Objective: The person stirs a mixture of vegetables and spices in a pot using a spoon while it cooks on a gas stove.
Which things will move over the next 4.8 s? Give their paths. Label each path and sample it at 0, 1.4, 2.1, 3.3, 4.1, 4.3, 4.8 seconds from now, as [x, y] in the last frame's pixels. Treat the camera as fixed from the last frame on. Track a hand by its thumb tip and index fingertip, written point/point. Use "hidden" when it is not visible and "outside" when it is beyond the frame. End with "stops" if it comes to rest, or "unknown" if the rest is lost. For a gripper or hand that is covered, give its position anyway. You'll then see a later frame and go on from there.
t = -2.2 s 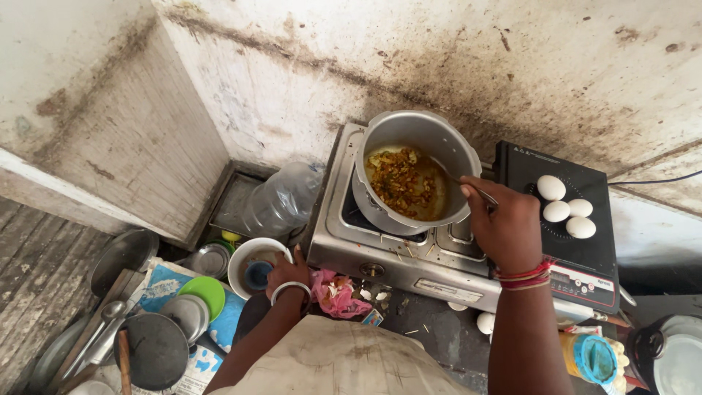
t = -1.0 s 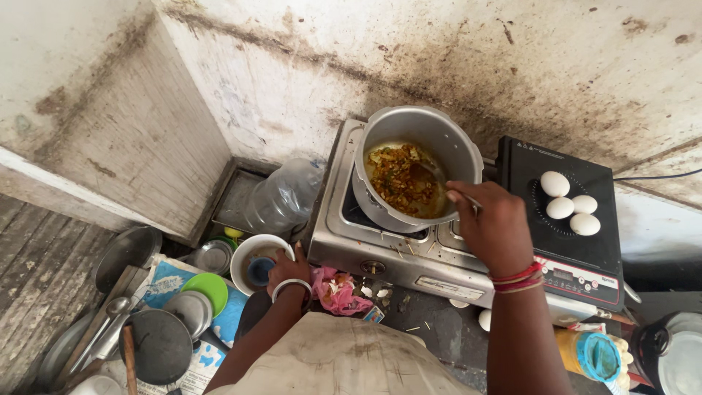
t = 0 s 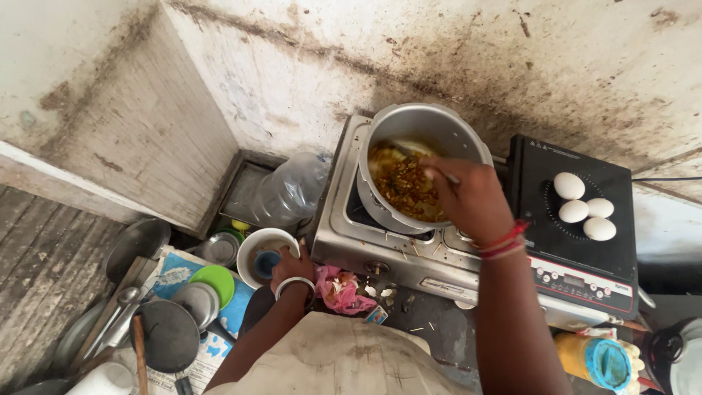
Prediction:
metal spoon: [423, 162] [462, 209] [434, 209] [416, 155] [442, 157] [472, 190] [453, 163]
right hand: [436, 169]/[432, 160] [471, 205]/[468, 199] [445, 207]/[437, 199] [441, 178]/[423, 168] [453, 161]/[447, 153] [482, 185]/[474, 178] [461, 172]/[455, 164]

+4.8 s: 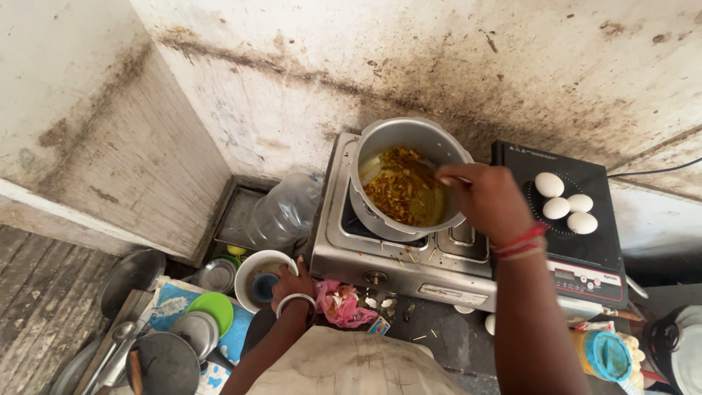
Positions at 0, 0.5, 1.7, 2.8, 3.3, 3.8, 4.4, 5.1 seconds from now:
metal spoon: [437, 172] [445, 179] [447, 186] [423, 189] [455, 203] [429, 206] [440, 207] [422, 205]
right hand: [445, 181]/[439, 173] [453, 188]/[450, 181] [452, 191]/[445, 186] [439, 173]/[429, 175] [468, 193]/[460, 190] [452, 200]/[444, 192] [459, 206]/[452, 199] [430, 207]/[421, 199]

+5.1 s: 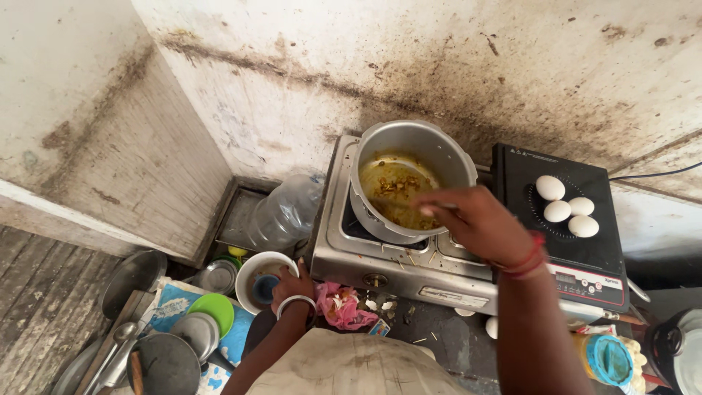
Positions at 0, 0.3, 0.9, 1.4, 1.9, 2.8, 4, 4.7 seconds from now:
metal spoon: [421, 206] [447, 185] [446, 211] [451, 215] [456, 184] [437, 185] [419, 191] [410, 188]
right hand: [429, 208]/[420, 200] [460, 198]/[449, 187] [461, 209]/[453, 206] [462, 211]/[456, 208] [472, 195]/[465, 188] [440, 193]/[439, 187] [450, 179]/[443, 179] [407, 193]/[416, 185]

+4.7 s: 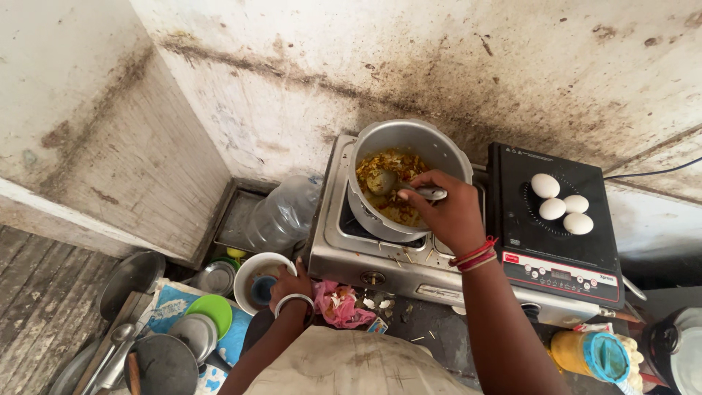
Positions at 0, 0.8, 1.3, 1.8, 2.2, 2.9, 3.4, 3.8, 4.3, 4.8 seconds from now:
metal spoon: [407, 188] [418, 196] [448, 168] [413, 174] [442, 186] [440, 182] [446, 180] [439, 174] [449, 181] [434, 210]
right hand: [403, 193]/[413, 185] [430, 201]/[427, 192] [455, 180]/[453, 170] [443, 200]/[419, 191] [468, 203]/[442, 197] [470, 199]/[439, 195] [465, 195]/[446, 193] [458, 189]/[445, 179] [462, 185]/[457, 174] [454, 217]/[436, 207]

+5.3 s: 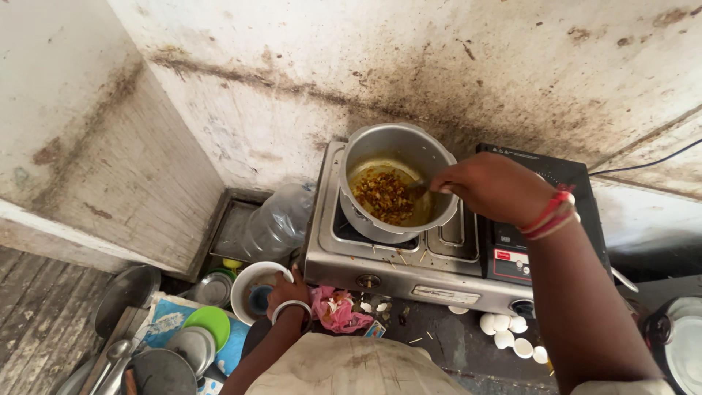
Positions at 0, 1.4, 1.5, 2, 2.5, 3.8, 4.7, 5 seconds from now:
metal spoon: [429, 188] [392, 195] [385, 187] [397, 171] [398, 201] [398, 209] [415, 206] [431, 225]
right hand: [443, 190]/[432, 188] [405, 211]/[397, 199] [397, 202]/[392, 191] [407, 179]/[403, 171] [419, 195]/[410, 192] [418, 222]/[407, 215] [432, 223]/[422, 211] [448, 238]/[436, 231]

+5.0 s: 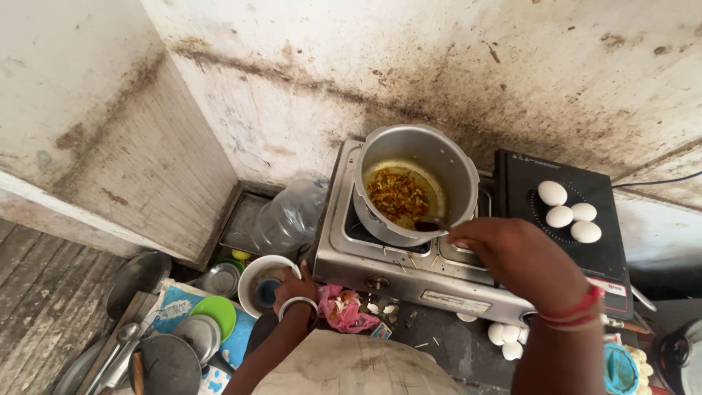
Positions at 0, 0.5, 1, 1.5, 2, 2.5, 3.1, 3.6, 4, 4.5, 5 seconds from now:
metal spoon: [448, 229] [437, 214] [422, 211] [421, 200] [424, 198] [411, 205] [411, 207] [415, 203] [416, 199] [420, 202] [415, 208]
right hand: [465, 243]/[452, 235] [456, 223]/[452, 212] [438, 226]/[433, 216] [434, 221]/[430, 210] [434, 203]/[433, 196] [423, 205]/[421, 200] [425, 229]/[416, 220] [430, 228]/[423, 219] [434, 225]/[425, 214] [444, 225]/[433, 217] [438, 228]/[427, 219]

